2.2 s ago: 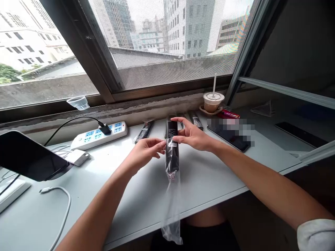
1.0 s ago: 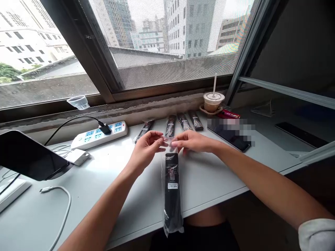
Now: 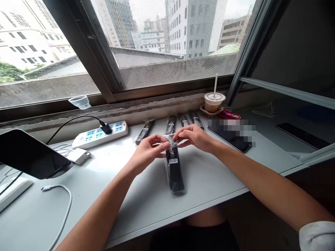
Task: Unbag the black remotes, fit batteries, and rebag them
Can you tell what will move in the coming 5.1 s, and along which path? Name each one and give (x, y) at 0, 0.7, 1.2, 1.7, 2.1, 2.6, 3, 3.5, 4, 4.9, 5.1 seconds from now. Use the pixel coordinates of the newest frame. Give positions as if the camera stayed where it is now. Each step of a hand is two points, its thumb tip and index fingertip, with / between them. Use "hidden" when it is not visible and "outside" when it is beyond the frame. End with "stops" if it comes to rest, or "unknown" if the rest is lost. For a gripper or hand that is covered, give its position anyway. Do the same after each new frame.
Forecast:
black remote control: (174, 167) (159, 129) (159, 125) stops
clear plastic bag: (174, 165) (159, 128) (159, 124) stops
black remote control: (144, 132) (144, 132) (146, 125) (129, 116) (154, 118) (164, 136) (165, 141) (167, 134) (180, 126) (162, 138) (163, 138)
clear plastic bag: (144, 131) (144, 131) (146, 124) (133, 117) (154, 120) (161, 137) (162, 142) (158, 140) (157, 145) hidden hidden
black battery cover: hidden hidden hidden hidden hidden hidden hidden (181, 128) (183, 115) (180, 137) (180, 137)
left hand: (170, 142)/(167, 145) (159, 118)/(159, 116) (153, 130)/(145, 126) (130, 120)/(120, 110) (137, 112)/(137, 106) (155, 142)/(155, 119) (150, 152)/(156, 139) (143, 148)/(148, 143) (154, 154)/(156, 144) (157, 145)/(173, 140) (157, 145)/(174, 140)
right hand: (178, 136)/(174, 140) (176, 131)/(174, 134) (175, 133)/(172, 136) (175, 133)/(174, 133) (175, 126)/(171, 132) (170, 141)/(166, 136) (173, 148)/(168, 135) (182, 130)/(182, 125) (177, 129)/(179, 122) (170, 145)/(164, 137) (171, 145)/(164, 134)

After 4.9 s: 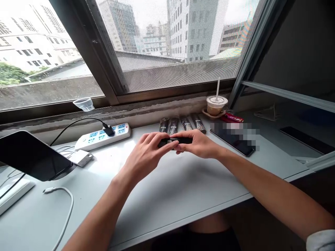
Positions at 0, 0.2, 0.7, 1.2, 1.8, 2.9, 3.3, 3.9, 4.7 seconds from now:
black remote control: (170, 142) (171, 142) (162, 139) (151, 138) (153, 139) (167, 143) (170, 146) (184, 127) (178, 136)
clear plastic bag: hidden hidden (164, 154) (164, 154) (164, 154) (164, 154) (164, 154) (159, 147) (165, 181)
black battery cover: (183, 140) (184, 140) (171, 138) (173, 138) (176, 133) (178, 143) (181, 146) (182, 139) (174, 149)
left hand: (161, 148)/(177, 143) (160, 148)/(177, 143) (154, 146)/(163, 133) (146, 144)/(150, 134) (148, 145)/(151, 135) (161, 150)/(172, 140) (169, 152)/(180, 142) (158, 155)/(165, 142) (171, 145)/(171, 138)
right hand: (174, 148)/(168, 140) (175, 148)/(167, 136) (177, 141)/(176, 134) (180, 139)/(182, 138) (183, 139)/(180, 127) (177, 135)/(180, 140) (177, 138)/(171, 139) (184, 131)/(197, 105) (178, 139)/(184, 113)

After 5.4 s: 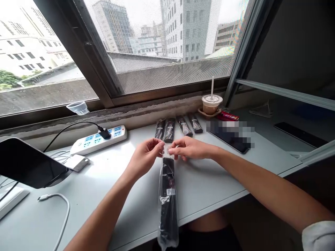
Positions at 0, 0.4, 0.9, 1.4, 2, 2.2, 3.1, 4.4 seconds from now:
black remote control: (168, 200) (166, 198) (165, 189) (168, 177) (167, 172) (165, 168) (144, 144) (142, 136)
clear plastic bag: (168, 197) (166, 192) (165, 186) (168, 176) (167, 170) (165, 167) (144, 143) (142, 136)
black remote control: (195, 124) (195, 124) (195, 124) (195, 124) (195, 124) (195, 124) (193, 125) (163, 129)
clear plastic bag: (195, 123) (195, 123) (195, 123) (195, 123) (195, 123) (195, 123) (193, 124) (163, 123)
left hand: (167, 142)/(165, 148) (164, 140)/(163, 141) (167, 146)/(167, 145) (160, 150)/(161, 151) (171, 159)/(165, 165) (171, 156)/(165, 158) (148, 136)/(147, 130) (161, 134)/(163, 133)
right hand: (167, 152)/(171, 157) (173, 153)/(163, 142) (167, 152)/(160, 150) (170, 155)/(171, 150) (170, 151)/(175, 145) (171, 151)/(176, 145) (196, 136)/(189, 127) (168, 152)/(165, 148)

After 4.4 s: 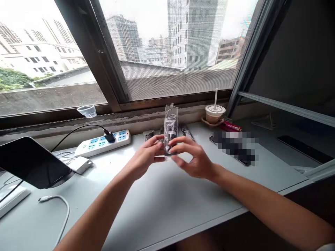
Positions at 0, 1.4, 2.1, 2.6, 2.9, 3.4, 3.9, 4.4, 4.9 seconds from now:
black remote control: (171, 136) (159, 141) (159, 151) (170, 150) (189, 137) (181, 137) (180, 131) (180, 133) (179, 136)
clear plastic bag: (171, 130) (159, 142) (153, 151) (158, 152) (151, 157) (165, 166) (171, 166) (172, 159) (167, 161)
black battery cover: hidden hidden hidden (185, 145) (192, 125) (184, 149) (186, 143) (184, 143) (186, 145)
left hand: (167, 140)/(168, 139) (137, 126)/(138, 126) (150, 150)/(146, 127) (140, 160)/(147, 154) (144, 164)/(148, 158) (169, 172)/(169, 155) (173, 172)/(171, 162) (168, 162)/(169, 155) (169, 168)/(170, 160)
right hand: (173, 158)/(170, 155) (180, 138)/(170, 145) (173, 155)/(168, 149) (181, 151)/(181, 146) (189, 129)/(189, 127) (178, 147)/(178, 141) (176, 154)/(181, 144) (175, 156)/(179, 143) (179, 141)/(182, 138)

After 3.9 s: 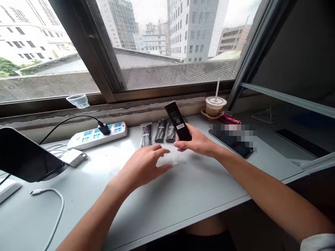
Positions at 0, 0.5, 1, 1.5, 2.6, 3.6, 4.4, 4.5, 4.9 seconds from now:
black remote control: (178, 123) (179, 125) (177, 128) (165, 139) (162, 142) (149, 141) (152, 140) stops
clear plastic bag: (169, 160) (169, 152) (165, 154) (158, 164) stops
black battery cover: (184, 135) (183, 135) (185, 137) (177, 137) (170, 142) (173, 135) stops
left hand: (170, 165)/(169, 155) (165, 155)/(167, 148) (167, 162)/(167, 153) (158, 145)/(172, 134) (157, 149)/(160, 136) (144, 146)/(147, 136) (147, 147)/(149, 136) stops
right hand: (174, 147)/(179, 136) (173, 149)/(177, 136) (178, 133)/(180, 131) (172, 143)/(172, 134) (175, 143)/(176, 137) (181, 141)/(177, 131) (182, 142)/(173, 128) stops

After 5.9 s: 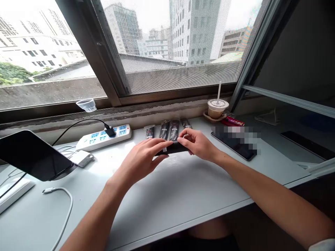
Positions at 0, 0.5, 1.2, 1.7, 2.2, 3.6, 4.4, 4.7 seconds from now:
black remote control: (169, 148) (173, 149) (185, 133) (185, 133) (180, 137) (173, 143) (169, 157) (159, 203)
clear plastic bag: (170, 162) (170, 162) (170, 162) (157, 157) (153, 158) (164, 156) (156, 197) (159, 198)
black battery cover: (179, 146) (183, 149) (184, 145) (182, 146) (174, 148) (168, 155) (165, 174) hidden
left hand: (167, 155)/(173, 144) (172, 155)/(179, 144) (162, 162)/(165, 150) (165, 157)/(168, 153) (169, 162)/(166, 144) (179, 159)/(173, 151) (170, 145)/(165, 142) (173, 143)/(167, 140)
right hand: (177, 139)/(180, 143) (175, 143)/(173, 145) (185, 138)/(196, 108) (184, 138)/(194, 110) (180, 138)/(189, 116) (170, 154)/(181, 123) (174, 148)/(174, 130) (172, 162)/(172, 161)

